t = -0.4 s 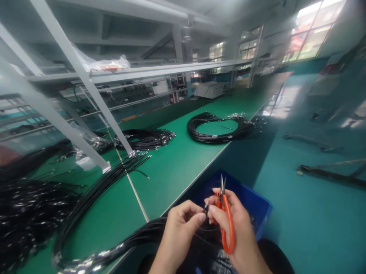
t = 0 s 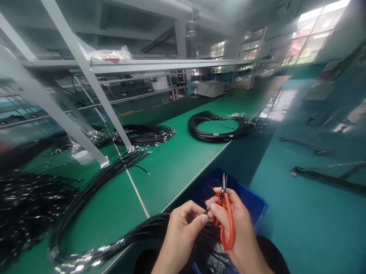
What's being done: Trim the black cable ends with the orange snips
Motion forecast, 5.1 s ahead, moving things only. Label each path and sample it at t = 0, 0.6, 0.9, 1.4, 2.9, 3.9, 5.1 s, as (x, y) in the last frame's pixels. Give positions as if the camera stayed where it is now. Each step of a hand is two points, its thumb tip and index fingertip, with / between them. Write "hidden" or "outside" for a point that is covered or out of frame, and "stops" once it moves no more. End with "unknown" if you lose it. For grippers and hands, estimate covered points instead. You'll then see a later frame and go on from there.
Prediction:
orange snips: (225, 211) (216, 214) (216, 214) (215, 213) (213, 224) (213, 231) (218, 230)
black cable: (205, 212) (198, 214) (198, 213) (196, 208) (184, 199) (195, 204) (199, 205)
left hand: (210, 215)/(206, 221) (201, 210)/(201, 216) (200, 209)/(198, 213) (190, 209)/(197, 206) (188, 204)/(190, 207) (198, 207)/(199, 210) (198, 206)/(203, 210)
right hand: (210, 201)/(216, 192) (202, 208)/(207, 198) (205, 208)/(206, 199) (203, 204)/(205, 196) (206, 216)/(208, 203) (195, 229)/(197, 225) (201, 228)/(203, 228)

